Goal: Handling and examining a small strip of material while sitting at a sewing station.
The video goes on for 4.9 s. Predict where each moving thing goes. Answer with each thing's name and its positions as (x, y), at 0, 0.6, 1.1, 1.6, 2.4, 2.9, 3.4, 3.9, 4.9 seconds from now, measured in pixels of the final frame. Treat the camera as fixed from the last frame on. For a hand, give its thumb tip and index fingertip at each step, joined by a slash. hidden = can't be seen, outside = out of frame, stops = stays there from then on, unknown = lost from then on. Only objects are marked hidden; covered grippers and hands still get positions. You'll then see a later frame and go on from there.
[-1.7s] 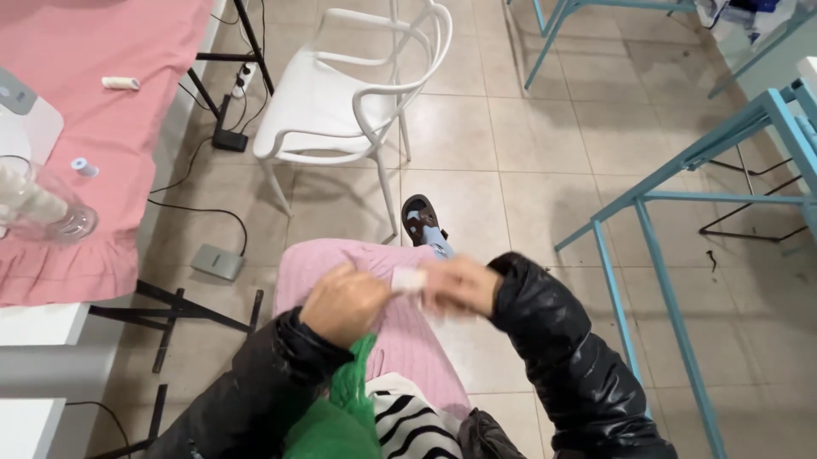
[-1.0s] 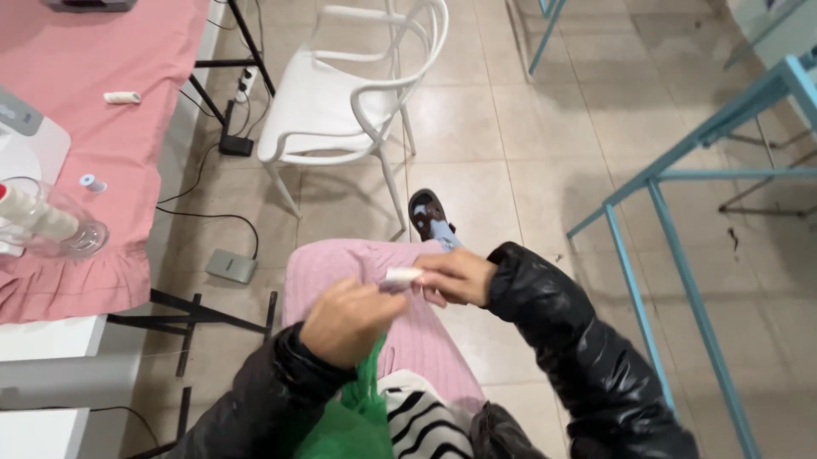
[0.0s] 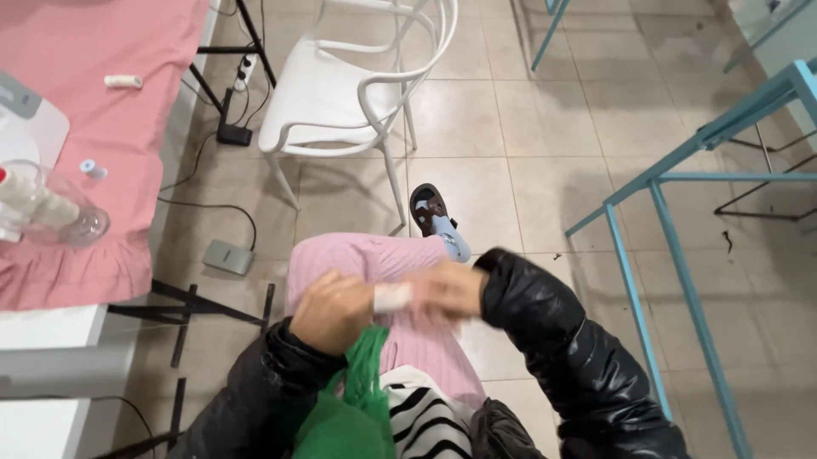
small white thread spool: (393, 297) (371, 303) (351, 261) (311, 284) (392, 99) (683, 268) (594, 245) (510, 223) (485, 225)
left hand: (383, 308)/(381, 301) (357, 301)/(363, 296) (334, 301)/(335, 297) (287, 291)/(290, 285) outside unknown
right hand: (414, 296)/(399, 296) (386, 285)/(388, 298) (373, 285)/(372, 299) (327, 278)/(333, 292) (406, 128)/(378, 144) (682, 269)/(665, 279) (677, 297)/(662, 302) (524, 239)/(521, 225) (493, 242)/(475, 217)

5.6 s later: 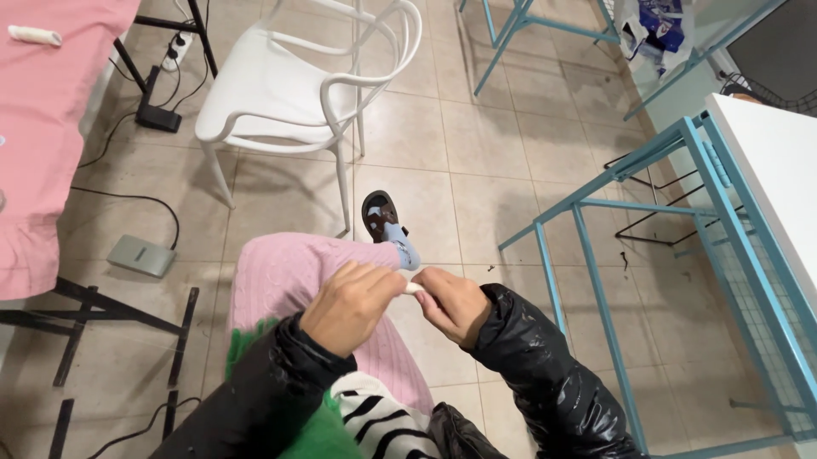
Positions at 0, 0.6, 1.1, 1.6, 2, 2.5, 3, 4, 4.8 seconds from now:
small white thread spool: (412, 288) (413, 316) (419, 289) (408, 283) (408, 292) (410, 313) (403, 301) (393, 300) (371, 324)
left hand: (389, 292)/(398, 287) (387, 301)/(396, 296) (385, 302)/(394, 300) (378, 298)/(390, 292) (376, 297)/(385, 290) (372, 299)/(385, 295) (376, 301)/(385, 295) (372, 305)/(379, 298) (356, 294)/(366, 286)
right hand: (421, 295)/(416, 285) (430, 312)/(416, 299) (430, 296)/(415, 292) (423, 300)/(407, 299) (421, 297)/(411, 303) (417, 316)/(405, 329) (417, 313)/(399, 300) (408, 301)/(392, 296) (393, 304)/(381, 314)

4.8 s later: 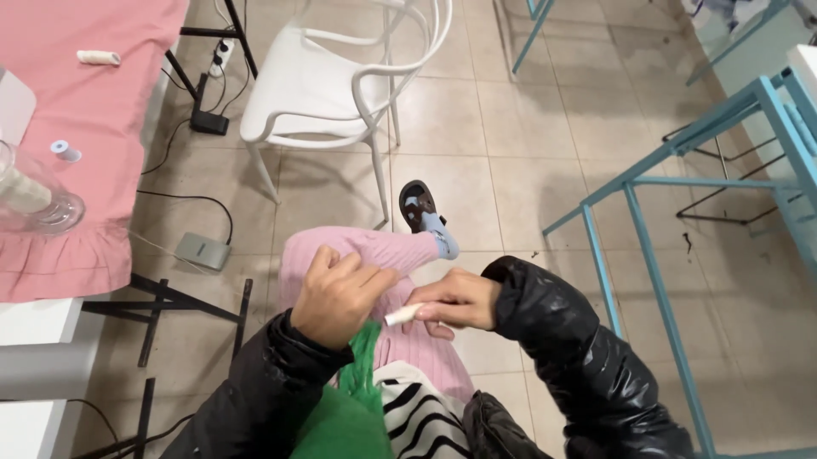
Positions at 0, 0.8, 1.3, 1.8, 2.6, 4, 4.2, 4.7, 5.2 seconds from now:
small white thread spool: (403, 315) (335, 237) (278, 263) (229, 196) (473, 33) (662, 267) (642, 209) (440, 275) (446, 263)
left hand: (387, 286)/(396, 277) (297, 269)/(305, 256) (227, 256)/(227, 251) (192, 240)/(197, 225) outside outside (10, 445)/(20, 382) (443, 334)/(436, 253) (413, 277)/(423, 267)
right hand: (425, 295)/(414, 305) (358, 254)/(344, 255) (300, 232)/(294, 245) (248, 212)/(255, 228) (480, 61)/(459, 56) (664, 263)/(651, 267) (633, 211)/(621, 212) (450, 285)/(431, 275) (458, 276)/(442, 272)

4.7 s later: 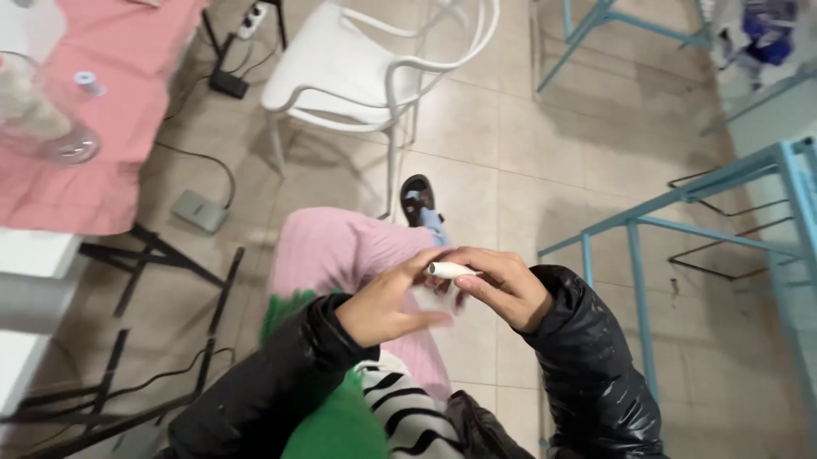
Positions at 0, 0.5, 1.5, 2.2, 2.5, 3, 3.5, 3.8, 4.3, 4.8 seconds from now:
small white thread spool: (449, 270) (456, 260) (419, 284) (415, 285) (432, 242) (409, 274) (413, 284) (428, 236) (417, 266) (408, 292)
left hand: (446, 328)/(451, 248) (422, 268)/(433, 260) (403, 269)/(412, 266) (396, 274)/(410, 265) (401, 275)/(409, 269) (396, 268)/(403, 263) (399, 272)/(403, 265) (400, 274)/(406, 268) (395, 273)/(398, 267) (390, 276)/(397, 267)
right hand: (459, 281)/(440, 269) (466, 274)/(450, 267) (441, 278)/(425, 281) (438, 278)/(423, 286) (441, 264)/(423, 272) (434, 268)/(419, 276) (436, 273)/(425, 287) (438, 259)/(426, 273) (430, 266)/(420, 282) (428, 275)/(417, 290)

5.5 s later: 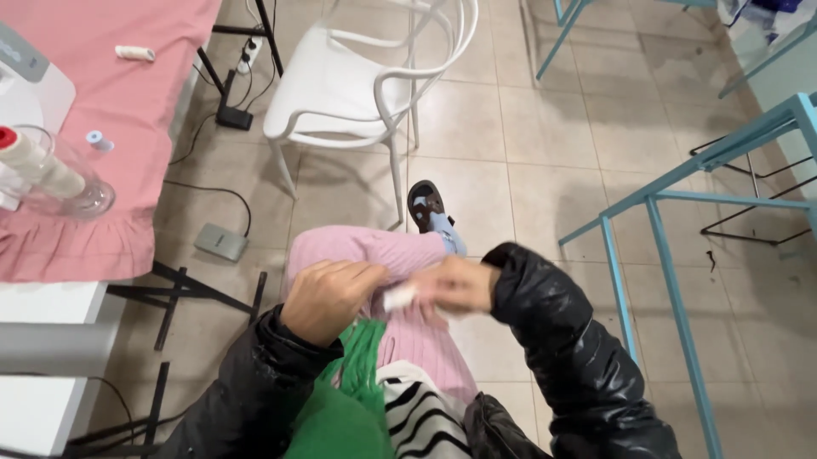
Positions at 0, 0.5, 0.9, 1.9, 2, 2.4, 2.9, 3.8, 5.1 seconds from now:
small white thread spool: (401, 296) (374, 243) (327, 193) (565, 303) (576, 308) (614, 325) (454, 280) (457, 305) (440, 288)
left hand: (377, 286)/(380, 279) (338, 273)/(345, 268) (130, 153)/(144, 144) outside/(11, 92) (6, 108)/(25, 120) (148, 281)/(167, 286) (409, 307)/(412, 232) (428, 287)/(434, 282) (419, 298)/(424, 291)
right hand: (419, 287)/(405, 291) (392, 253)/(395, 275) (337, 199)/(318, 221) unknown

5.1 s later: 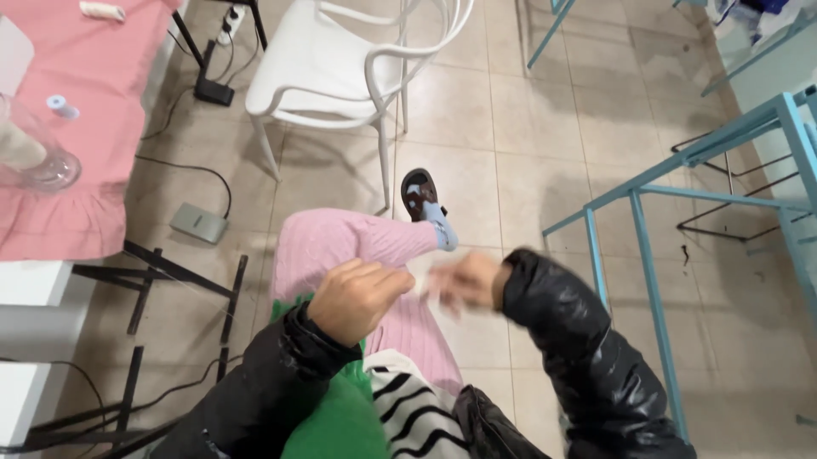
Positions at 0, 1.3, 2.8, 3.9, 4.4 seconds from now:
small white thread spool: (423, 283) (417, 265) (306, 270) (628, 185) hidden
left hand: (401, 293)/(406, 286) (389, 295)/(390, 290) (274, 276)/(282, 258) outside unknown
right hand: (435, 280)/(427, 288) (434, 284)/(427, 298) (323, 267)/(320, 280) (626, 201)/(621, 200) unknown

